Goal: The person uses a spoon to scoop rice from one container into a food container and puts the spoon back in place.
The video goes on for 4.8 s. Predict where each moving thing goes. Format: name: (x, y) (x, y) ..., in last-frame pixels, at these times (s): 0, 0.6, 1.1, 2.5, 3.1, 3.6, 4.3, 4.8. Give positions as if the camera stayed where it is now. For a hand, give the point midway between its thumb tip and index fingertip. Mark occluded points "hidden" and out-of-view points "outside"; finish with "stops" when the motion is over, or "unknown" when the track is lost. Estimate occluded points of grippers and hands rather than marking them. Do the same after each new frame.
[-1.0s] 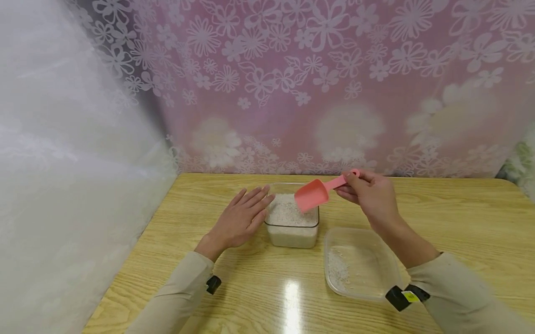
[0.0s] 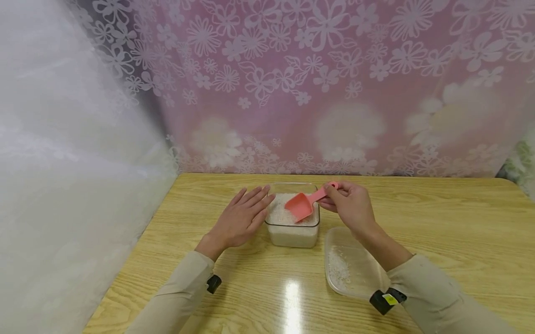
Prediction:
pink plastic scoop: (304, 204) (303, 206) (304, 205) (327, 195) (354, 205) (370, 221) (372, 236) (368, 240)
right hand: (329, 187) (328, 190) (333, 188) (360, 185) (390, 196) (407, 212) (410, 225) (407, 227)

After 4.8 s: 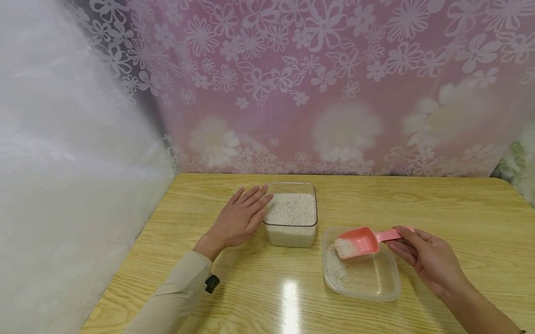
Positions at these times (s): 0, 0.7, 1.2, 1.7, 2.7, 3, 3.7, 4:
pink plastic scoop: (364, 241) (366, 241) (369, 242) (370, 243) (373, 238) (377, 226) (363, 198) (347, 194)
right hand: (403, 228) (403, 227) (403, 225) (403, 225) (412, 220) (420, 211) (404, 188) (388, 182)

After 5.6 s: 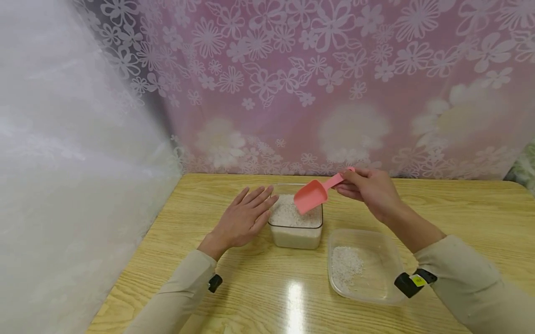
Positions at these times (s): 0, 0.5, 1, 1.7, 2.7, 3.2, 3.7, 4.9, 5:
pink plastic scoop: (316, 193) (312, 193) (306, 202) (306, 205) (309, 205) (311, 200) (318, 195) (381, 218) (385, 222)
right hand: (345, 171) (333, 170) (324, 177) (323, 180) (332, 183) (339, 180) (347, 175) (415, 201) (419, 205)

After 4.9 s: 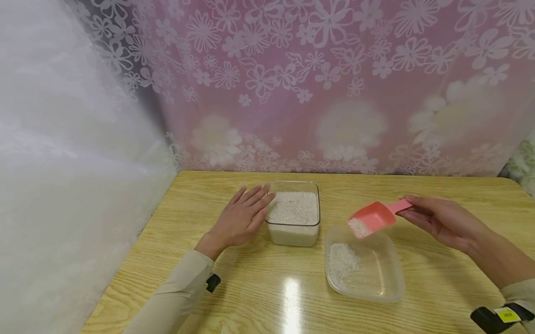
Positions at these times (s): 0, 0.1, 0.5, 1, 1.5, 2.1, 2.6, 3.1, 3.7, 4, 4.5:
pink plastic scoop: (379, 216) (382, 220) (391, 231) (392, 232) (394, 232) (394, 232) (395, 232) (397, 232) (398, 228) (397, 219) (385, 201)
right hand: (412, 199) (416, 203) (425, 213) (428, 214) (433, 212) (432, 211) (432, 210) (431, 212) (436, 206) (442, 199) (429, 185)

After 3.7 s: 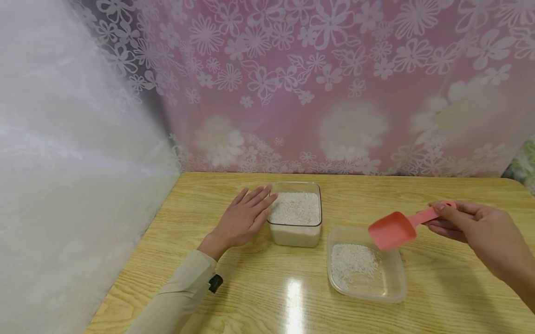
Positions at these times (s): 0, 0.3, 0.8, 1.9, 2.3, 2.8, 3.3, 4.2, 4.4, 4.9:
pink plastic scoop: (400, 228) (399, 220) (386, 201) (332, 191) (318, 194) (308, 203) (304, 206) stops
right hand: (437, 206) (444, 200) (431, 185) (367, 173) (347, 174) (331, 181) (327, 187) (329, 189) stops

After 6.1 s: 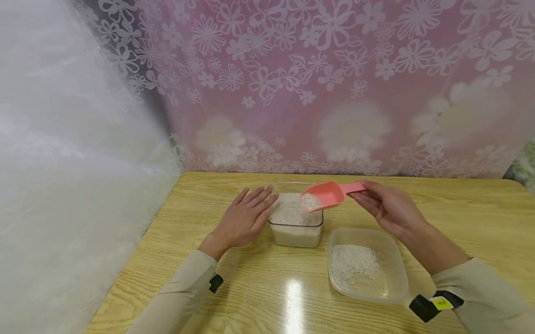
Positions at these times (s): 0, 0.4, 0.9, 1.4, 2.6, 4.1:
pink plastic scoop: (330, 194) (351, 201) (384, 216) (391, 239) (382, 261) (385, 268)
right hand: (365, 182) (388, 189) (425, 206) (432, 225) (420, 242) (412, 242)

